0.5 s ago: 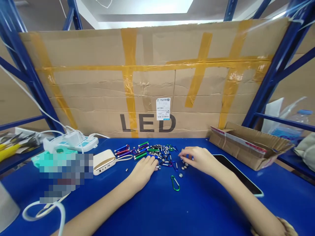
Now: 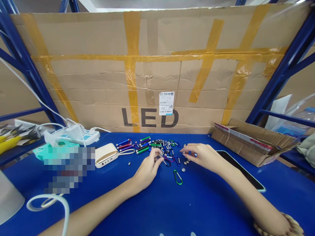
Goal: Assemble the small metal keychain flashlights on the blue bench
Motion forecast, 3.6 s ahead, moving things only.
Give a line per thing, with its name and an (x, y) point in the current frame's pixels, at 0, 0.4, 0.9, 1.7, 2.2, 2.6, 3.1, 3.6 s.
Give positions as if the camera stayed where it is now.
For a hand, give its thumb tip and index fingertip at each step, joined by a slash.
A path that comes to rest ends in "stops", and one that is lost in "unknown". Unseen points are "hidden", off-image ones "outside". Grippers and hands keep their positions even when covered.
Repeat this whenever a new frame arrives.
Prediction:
blue metal keychain flashlight: (158, 156) (161, 164) (159, 162) (156, 158) (155, 159) (158, 162) stops
left hand: (163, 157)/(162, 155) (164, 152)/(161, 151) (154, 147)/(156, 155) (160, 151)/(160, 163) (164, 156)/(158, 161) (165, 161)/(160, 167) (165, 164)/(162, 168) (164, 161)/(160, 166)
right hand: (185, 153)/(182, 154) (175, 159)/(169, 156) (186, 144)/(182, 142) (183, 160)/(176, 158) (168, 162)/(162, 162) (167, 172)/(166, 175) (168, 175)/(166, 176) (165, 170)/(165, 175)

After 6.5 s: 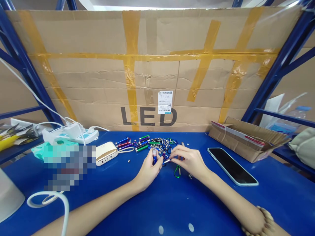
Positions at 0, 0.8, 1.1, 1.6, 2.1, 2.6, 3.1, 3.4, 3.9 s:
blue metal keychain flashlight: (155, 157) (152, 156) (153, 156) (154, 157) (153, 156) (157, 159) (157, 160) (162, 156) (164, 157)
left hand: (165, 155)/(159, 158) (166, 157)/(158, 154) (164, 154)/(160, 157) (165, 156)/(161, 156) (161, 153)/(158, 156) (163, 157)/(160, 160) (162, 156)/(159, 160) (163, 157)/(165, 159) (165, 160)/(165, 156)
right hand: (170, 158)/(170, 159) (166, 160)/(159, 155) (169, 160)/(160, 152) (165, 163)/(159, 147) (166, 163)/(158, 154) (164, 165)/(168, 172) (167, 157)/(164, 161) (169, 154)/(165, 155) (167, 155)/(160, 152)

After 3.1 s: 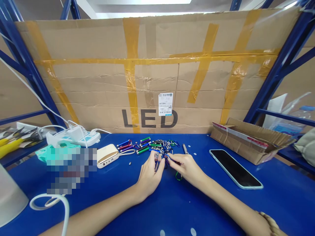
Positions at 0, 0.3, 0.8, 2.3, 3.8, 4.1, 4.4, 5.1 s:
blue metal keychain flashlight: (158, 162) (163, 158) (165, 159) hidden (124, 144) stops
green metal keychain flashlight: (143, 150) (143, 150) (143, 150) (143, 150) (160, 167) stops
left hand: (163, 159)/(160, 162) (163, 159)/(166, 162) (165, 162)/(166, 158) (130, 142)/(131, 139) (160, 167)/(160, 169) stops
right hand: (168, 159)/(165, 164) (170, 156)/(166, 158) (168, 157)/(161, 154) (176, 152)/(170, 149) (172, 158)/(165, 154) (173, 158)/(167, 154) (174, 155)/(170, 153) (176, 152)/(173, 149)

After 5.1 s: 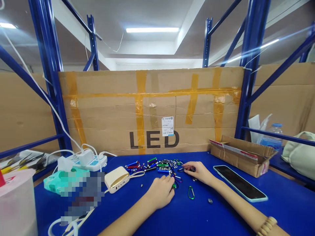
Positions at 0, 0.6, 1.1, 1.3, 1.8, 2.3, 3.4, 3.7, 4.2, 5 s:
green metal keychain flashlight: (174, 186) (165, 176) (158, 174) (158, 175) (156, 169) (168, 172) hidden hidden hidden hidden
left hand: (173, 188)/(173, 187) (166, 178)/(167, 175) (160, 177)/(157, 169) (160, 177)/(156, 170) (158, 169)/(155, 166) (170, 175)/(169, 172) (167, 174)/(163, 163) (167, 177)/(164, 165) (178, 186)/(178, 176) (176, 184)/(172, 185)
right hand: (184, 170)/(182, 167) (186, 166)/(181, 166) (188, 171)/(183, 168) (190, 167)/(186, 169) (188, 171)/(188, 174) (193, 169)/(192, 171) (187, 173)/(189, 172) (186, 175)/(186, 172) (185, 176)/(186, 175) (188, 174)/(189, 174)

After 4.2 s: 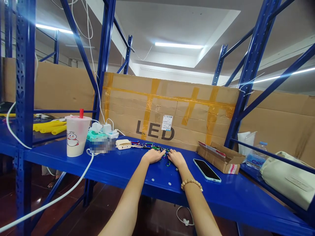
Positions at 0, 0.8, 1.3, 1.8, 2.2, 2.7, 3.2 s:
left hand: (161, 157)/(163, 153) (160, 156)/(157, 157) (154, 147)/(151, 152) stops
right hand: (168, 155)/(169, 155) (171, 154)/(172, 156) (174, 155)/(176, 157) stops

